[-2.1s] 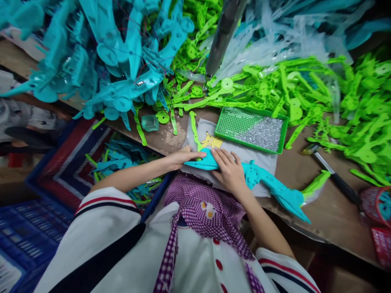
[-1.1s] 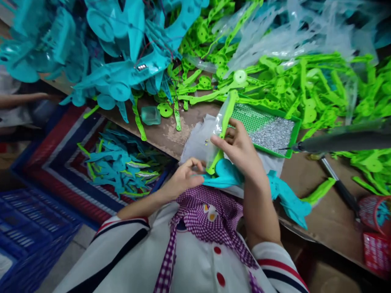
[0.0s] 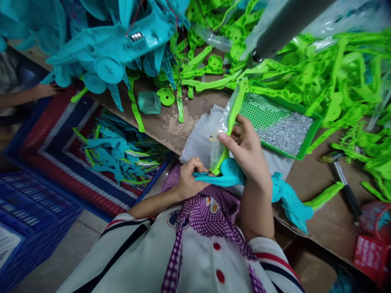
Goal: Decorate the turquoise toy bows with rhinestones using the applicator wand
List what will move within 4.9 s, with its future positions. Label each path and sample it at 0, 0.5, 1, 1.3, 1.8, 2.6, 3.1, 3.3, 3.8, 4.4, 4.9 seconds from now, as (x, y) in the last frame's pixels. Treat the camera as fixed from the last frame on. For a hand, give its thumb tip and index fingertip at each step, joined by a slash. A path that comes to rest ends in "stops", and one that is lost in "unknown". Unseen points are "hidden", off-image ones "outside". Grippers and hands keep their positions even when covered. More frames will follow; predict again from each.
turquoise toy bow with green and clear limbs: (269, 186) (267, 186) (265, 182) (265, 183) (264, 182) (285, 184) (275, 180) (265, 177) (270, 177) (265, 177) (257, 178)
left hand: (219, 176)/(199, 171) (219, 152)/(214, 152) (225, 146)/(218, 149) (224, 151)/(219, 148) unknown
right hand: (221, 132)/(227, 108) (214, 133)/(220, 111) (221, 159)/(218, 150) (223, 159)/(222, 155) (224, 158)/(221, 153) (231, 167)/(232, 157) (217, 173)/(220, 156) (243, 177)/(239, 167) (332, 93)/(356, 54) (213, 102)/(215, 96) (221, 125)/(220, 115)

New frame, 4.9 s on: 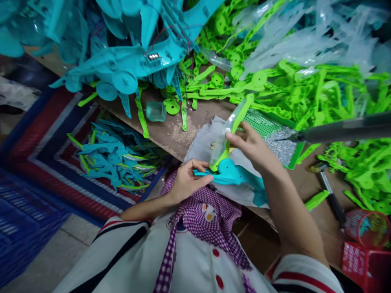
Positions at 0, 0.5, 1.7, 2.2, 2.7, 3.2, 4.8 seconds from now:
turquoise toy bow with green and clear limbs: (257, 186) (258, 184) (262, 187) (263, 183) (266, 184) (265, 183) (263, 180)
gray corded applicator wand (electric screwdriver): (351, 129) (351, 129) (351, 129) (351, 129) outside (346, 80) (290, 145)
left hand: (213, 178)/(203, 171) (212, 169)/(198, 157) (222, 160)/(212, 156) (224, 156)/(216, 153) (222, 156)/(216, 155) (224, 157)/(216, 155) (223, 157)/(213, 155)
right hand: (224, 136)/(222, 126) (219, 168)/(221, 164) (234, 167)/(233, 169) (361, 93)/(388, 56) (353, 47)/(332, 64) (343, 74)/(304, 66) (258, 165)/(238, 148)

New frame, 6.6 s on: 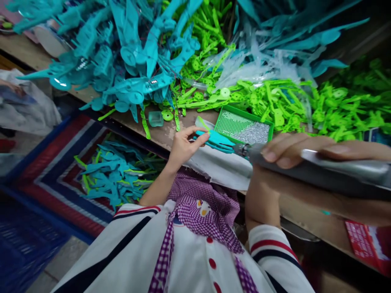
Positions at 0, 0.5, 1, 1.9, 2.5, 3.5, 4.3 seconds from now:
turquoise toy bow with green and clear limbs: (235, 149) (237, 170) (241, 169) (220, 162) (219, 165) (241, 158) (244, 161)
gray corded applicator wand (electric screwdriver): (324, 169) (292, 140) (276, 102) (276, 102) (276, 102) (276, 102) (265, 68)
left hand: (209, 136)/(207, 134) (196, 162)/(189, 163) (200, 167)/(190, 171) (200, 184)/(201, 176) (206, 165)/(215, 172) (187, 153)/(188, 164) (196, 151)/(192, 160)
right hand: (336, 151)/(293, 166) (291, 136)/(259, 127) (251, 115)/(236, 112) (217, 123)/(210, 129) (210, 126)/(215, 133) (201, 121)/(205, 124) (258, 79)/(263, 70)

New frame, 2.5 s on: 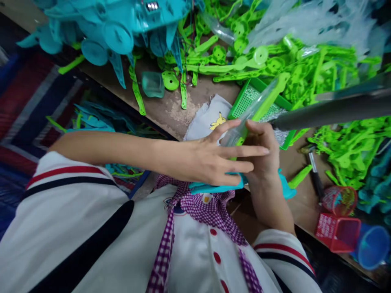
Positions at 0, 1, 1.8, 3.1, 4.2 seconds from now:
turquoise toy bow with green and clear limbs: (244, 181) (262, 162) (259, 160) (261, 158) (262, 161)
gray corded applicator wand (electric screwdriver): (339, 108) (339, 108) hidden (366, 37) (309, 134)
left hand: (223, 173)/(235, 184) (195, 144)/(192, 154) (204, 140)/(197, 150) (205, 139)/(198, 149) (204, 137)/(201, 147)
right hand: (243, 119)/(245, 130) (221, 101)/(222, 105) outside (347, 35)/(302, 50) (284, 155)/(236, 125)

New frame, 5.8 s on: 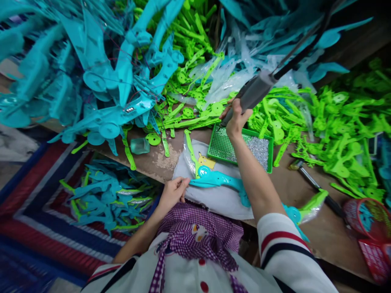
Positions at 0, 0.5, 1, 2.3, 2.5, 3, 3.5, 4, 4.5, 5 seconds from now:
turquoise toy bow with green and clear limbs: (243, 191) (248, 192) (248, 193) (244, 192) (244, 191) (247, 192) (246, 194) (245, 193) (247, 181) (247, 184)
gray corded applicator wand (electric screwdriver): (249, 95) (327, 110) (295, 175) (249, 92) (248, 92) (342, 154) (297, 178) (281, 169) (278, 102) (273, 102)
left hand: (188, 179)/(187, 189) (184, 185)/(179, 190) (215, 189)/(217, 175) (217, 188)/(217, 174) (217, 188)/(217, 174) (226, 190)/(225, 174) (225, 185)/(224, 179) (229, 185)/(227, 178) (228, 180)/(226, 173) (228, 179)/(226, 173)
right hand: (233, 98)/(222, 105) (300, 116)/(272, 116) (265, 184)/(242, 168) (235, 97)/(225, 101) (233, 97)/(223, 101) (318, 153)/(281, 143) (267, 183)/(250, 170) (259, 180)/(245, 170) (264, 104)/(249, 108) (258, 106)/(244, 109)

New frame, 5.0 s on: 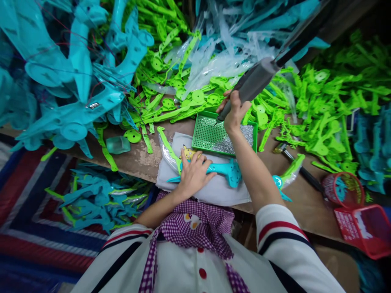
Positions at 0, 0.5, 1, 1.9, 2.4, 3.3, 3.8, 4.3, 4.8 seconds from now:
gray corded applicator wand (electric screwdriver): (250, 85) (325, 123) outside (325, 166) (325, 159) (260, 89) (352, 160) (359, 178) (325, 169)
left hand: (214, 170)/(212, 164) (226, 173)/(225, 164) (223, 174)/(224, 165) stops
right hand: (236, 91)/(223, 96) (298, 133)/(265, 124) (350, 187)/(299, 169) (297, 170)/(277, 159) (305, 164)/(281, 154) (246, 94)/(233, 98) (320, 163)/(290, 149) (322, 179)/(295, 160) (299, 171)/(281, 164)

